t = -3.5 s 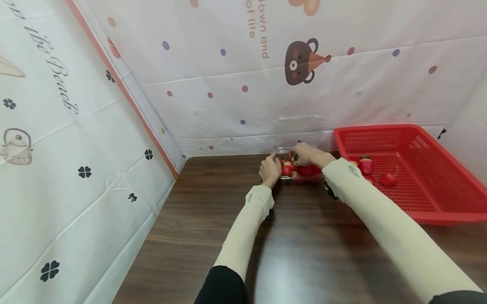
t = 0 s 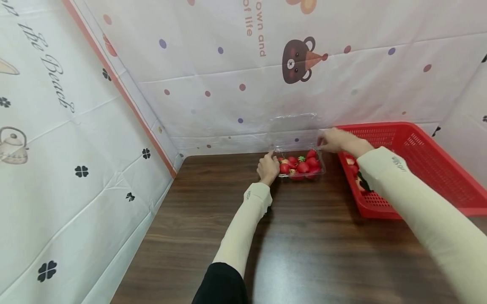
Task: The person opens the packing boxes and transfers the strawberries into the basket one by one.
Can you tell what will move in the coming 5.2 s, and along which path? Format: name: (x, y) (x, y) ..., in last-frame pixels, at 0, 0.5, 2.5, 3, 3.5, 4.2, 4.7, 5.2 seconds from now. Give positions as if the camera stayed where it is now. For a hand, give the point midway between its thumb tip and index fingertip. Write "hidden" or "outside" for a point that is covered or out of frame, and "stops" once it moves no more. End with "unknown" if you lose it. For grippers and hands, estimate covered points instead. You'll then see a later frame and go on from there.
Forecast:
right hand: (324, 148) (302, 170) unknown

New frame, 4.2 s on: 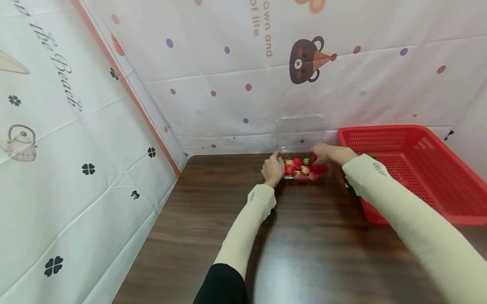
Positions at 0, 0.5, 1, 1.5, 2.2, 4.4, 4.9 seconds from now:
red strawberry: (314, 157) (313, 159) (311, 159) (312, 158) (316, 136) (370, 166) hidden
right hand: (315, 160) (314, 161) (314, 168) (314, 168) (317, 139) unknown

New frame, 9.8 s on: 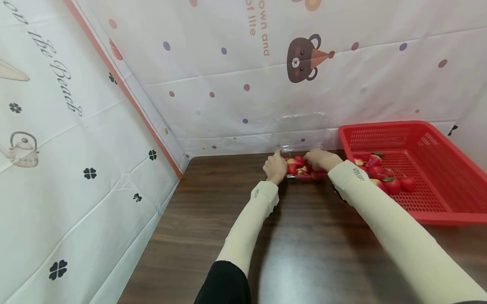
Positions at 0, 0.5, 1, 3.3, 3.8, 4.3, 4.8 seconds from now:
red strawberry: hidden (309, 165) (307, 164) hidden (381, 161) hidden hidden

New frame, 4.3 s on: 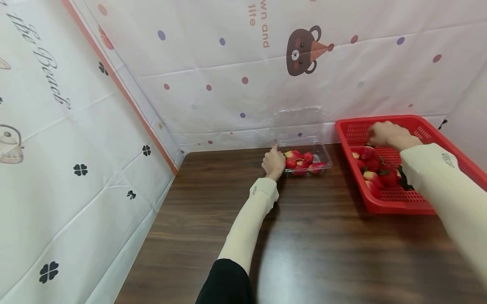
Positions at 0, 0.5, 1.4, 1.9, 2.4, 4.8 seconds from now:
red strawberry: (291, 163) (291, 163) (291, 162) (304, 146) (322, 116) hidden
right hand: (374, 140) (308, 151) (300, 161) (310, 138) (333, 110) (314, 165)

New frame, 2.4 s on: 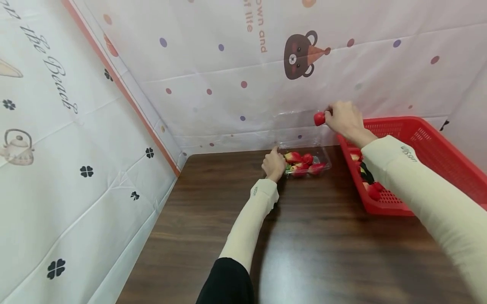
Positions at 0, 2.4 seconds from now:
right hand: (330, 112) (313, 166)

